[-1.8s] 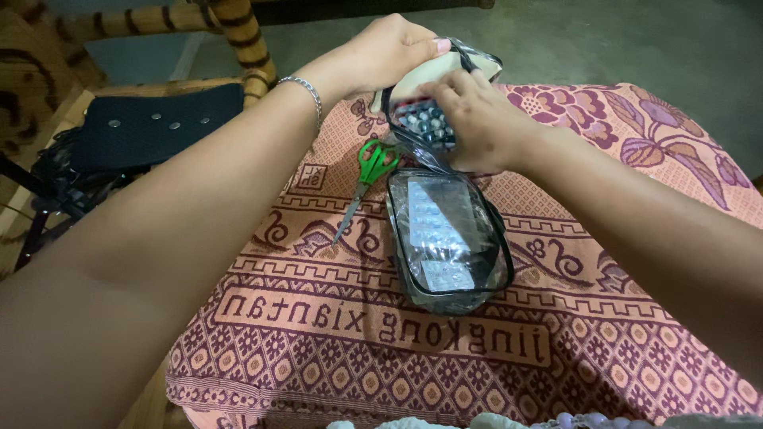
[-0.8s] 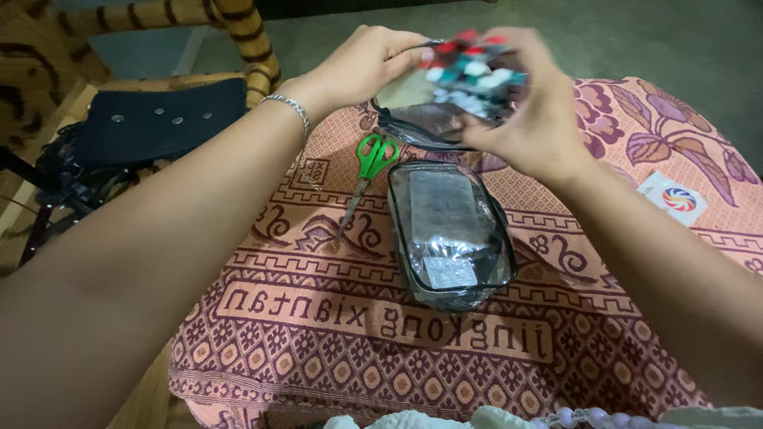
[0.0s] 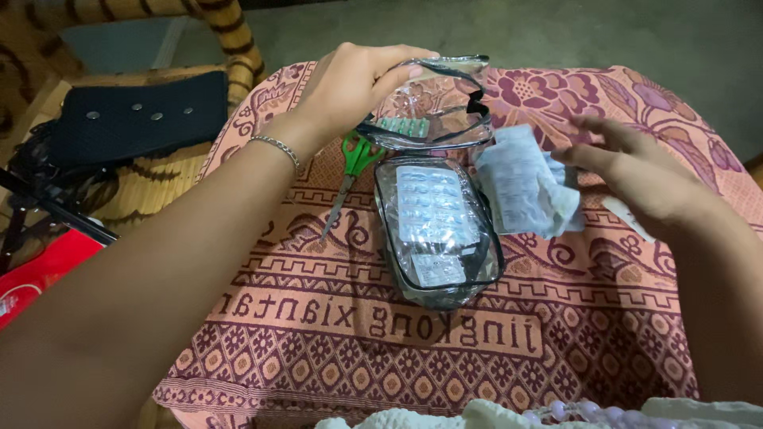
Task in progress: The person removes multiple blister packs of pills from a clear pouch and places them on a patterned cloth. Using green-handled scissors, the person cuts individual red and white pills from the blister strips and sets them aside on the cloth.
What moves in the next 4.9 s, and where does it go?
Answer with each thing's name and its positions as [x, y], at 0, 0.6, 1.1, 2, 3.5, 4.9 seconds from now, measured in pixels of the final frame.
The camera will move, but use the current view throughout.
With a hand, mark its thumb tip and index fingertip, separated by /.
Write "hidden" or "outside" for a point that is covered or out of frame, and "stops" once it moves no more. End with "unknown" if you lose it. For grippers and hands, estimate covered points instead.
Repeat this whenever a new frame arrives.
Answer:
clear zip pouch with black trim: [429, 105] [427, 106] [397, 69] [377, 113] stops
clear zip pouch with black trim: [438, 230] [438, 230] [438, 230] [450, 233] [423, 219] [426, 276]
small silver blister pack of green capsules: [403, 126] [402, 126] [532, 55] hidden hidden hidden
left hand: [410, 73]/[424, 56] [425, 73]/[441, 60] [390, 32]/[384, 17] [427, 206]/[393, 154] [435, 229]/[414, 115] [407, 157]/[402, 168]
right hand: [565, 150]/[571, 124] [403, 139]/[419, 119] [569, 41]/[556, 44] [508, 223]/[495, 204] [485, 124]/[435, 137] [456, 175]/[468, 165]

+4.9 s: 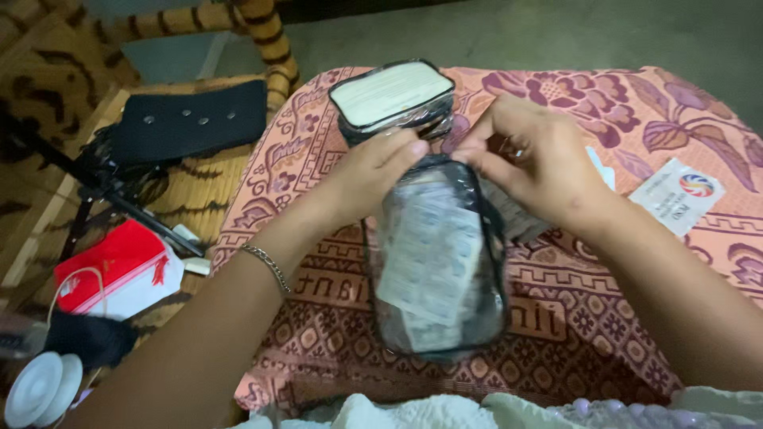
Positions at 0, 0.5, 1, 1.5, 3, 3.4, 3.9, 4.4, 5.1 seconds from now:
clear zip pouch with black trim: [436, 256] [368, 221] [344, 227] [347, 225] [266, 265] [284, 247] [328, 231] [355, 230] [377, 231]
blister pack of green-and-white capsules: hidden hidden hidden hidden [418, 188] [426, 190] [487, 167] [469, 206] [469, 206]
blister strip of round white tablets: hidden hidden hidden [471, 220] [400, 239] stops
left hand: [417, 144]/[413, 156] [296, 142]/[320, 143] [269, 142]/[305, 156] [256, 130]/[305, 146] [188, 139]/[252, 167] [182, 120]/[242, 140] [220, 133]/[251, 118] [320, 154]/[319, 122] [356, 179]/[341, 137]
right hand: [463, 158]/[474, 149] [419, 277]/[429, 265] [528, 227]/[545, 207] [482, 240]/[492, 175] [446, 249]/[449, 200] [479, 236]/[482, 203] [565, 160]/[551, 170] [528, 150]/[529, 126] [406, 233]/[385, 209]

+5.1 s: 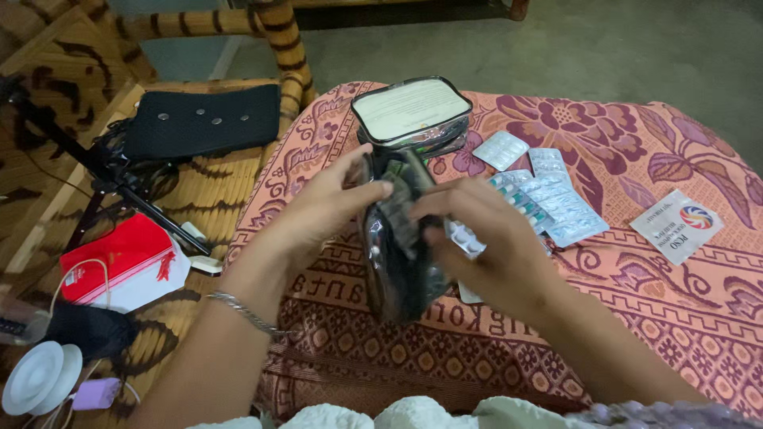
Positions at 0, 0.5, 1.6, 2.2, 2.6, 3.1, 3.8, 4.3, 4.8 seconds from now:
clear zip pouch with black trim: [403, 236] [419, 252] [428, 185] [365, 158] [362, 155] [413, 175] [331, 123] [556, 96] [493, 109]
small square blister pack of green capsules: hidden hidden hidden [382, 183] [371, 187] [403, 193] [434, 194] stops
left hand: [388, 185]/[372, 146] [388, 165]/[389, 156] [382, 139]/[397, 159] [307, 147]/[344, 155] [305, 129]/[335, 141] [359, 126]/[379, 137] [262, 120]/[307, 120] [407, 105]/[436, 103] [468, 141]/[436, 101]
right hand: [435, 238]/[419, 214] [433, 249]/[447, 201] [458, 171]/[439, 170] [567, 130]/[552, 126] [526, 161]/[565, 138] [398, 222]/[411, 173] [534, 105]/[540, 99] [592, 117]/[598, 92] [567, 159]/[566, 134]

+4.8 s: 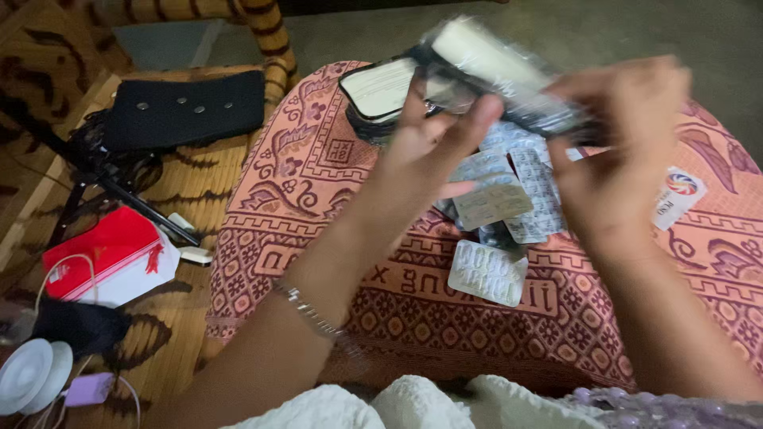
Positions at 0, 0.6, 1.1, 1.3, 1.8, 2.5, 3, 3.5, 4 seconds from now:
clear zip pouch with black trim: [501, 77] [452, 71] [462, 99] [462, 109] [459, 128] [661, 123] [666, 148] stops
green-handled scissors: hidden hidden hidden hidden hidden [390, 160] [370, 192] [381, 193] [381, 193]
small square blister pack of green capsules: [434, 176] [434, 176] [434, 176] [434, 176] [434, 176] [434, 176] [406, 171] [374, 166] [410, 166]
silver blister pack of green capsules: [488, 273] [488, 273] [488, 273] [488, 273] [488, 273] [488, 273] [488, 273] [488, 273] [504, 288]
left hand: [471, 117]/[434, 80] [449, 104]/[468, 97] [439, 92]/[455, 95] [404, 89]/[419, 94] [427, 120]/[368, 87] [382, 193]/[378, 168] [363, 221]/[352, 207] [446, 226]/[434, 173] [494, 276]/[500, 180]
right hand: [569, 136]/[568, 109] [490, 129]/[487, 99] [503, 111]/[486, 109] [527, 99]/[511, 101] [520, 78]/[507, 82] [647, 153]/[659, 132] [477, 193]/[496, 151] [464, 223]/[462, 182] [607, 195]/[605, 179]

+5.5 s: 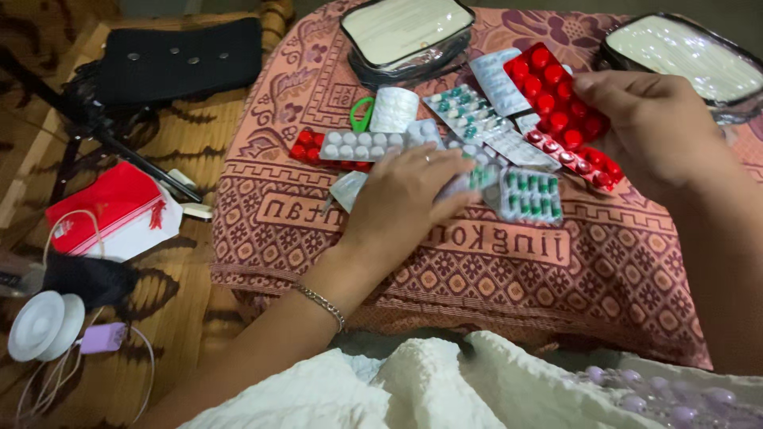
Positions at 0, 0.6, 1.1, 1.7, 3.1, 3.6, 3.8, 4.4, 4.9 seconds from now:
blister pack of green-and-white capsules: hidden [580, 113] [570, 117] [613, 96] [528, 113] stops
red blister strip: [556, 95] [513, 157] stops
red blister strip: [312, 147] [312, 147] [312, 147] [312, 147] hidden [320, 143] [331, 148] stops
large silver-blue blister pack: hidden hidden hidden hidden hidden hidden hidden [488, 178] [493, 104]
left hand: [474, 201]/[467, 161] [426, 125]/[389, 58] [400, 146]/[352, 67] [409, 121]/[429, 95] [373, 83]/[399, 69] [297, 134]/[301, 99] [297, 129]/[285, 98] [389, 128]/[360, 100] [457, 169]/[472, 149]
right hand: [591, 76]/[570, 80] [601, 142]/[597, 135] [566, 131]/[583, 102] [661, 95]/[663, 85] [520, 93]/[525, 78] [578, 166]/[569, 151] [555, 210]/[553, 169] [467, 187]/[446, 173] [541, 112]/[528, 124]

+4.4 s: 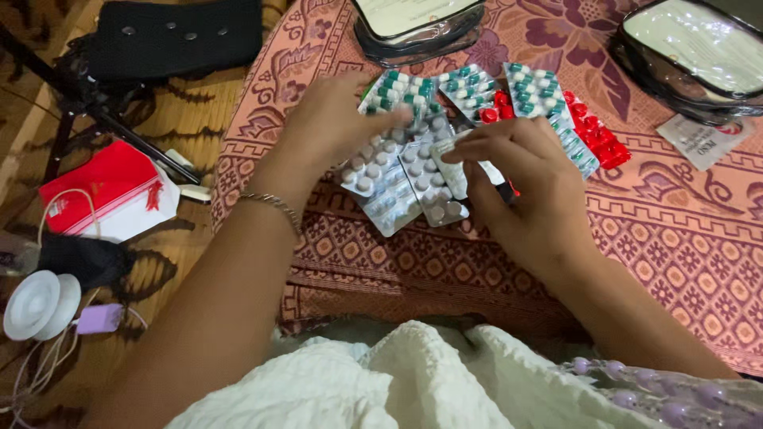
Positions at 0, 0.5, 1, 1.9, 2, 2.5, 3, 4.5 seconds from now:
large silver-blue blister pack: [495, 161] [503, 83] [477, 143] [467, 110] [475, 106] [462, 108] [440, 137] [502, 121]
left hand: [393, 108]/[364, 77] [463, 151]/[479, 130] [457, 157]/[456, 146] [384, 42]/[435, 74] [417, 67]/[447, 89] [406, 75]/[442, 84] [411, 68]/[447, 91] [375, 102]/[392, 93]
right hand: [473, 170]/[451, 155] [554, 92]/[539, 105] [514, 151]/[499, 148] [520, 140]/[501, 146] [516, 140]/[498, 148] [491, 154]/[487, 166] [481, 153]/[462, 154] [555, 115]/[524, 138]

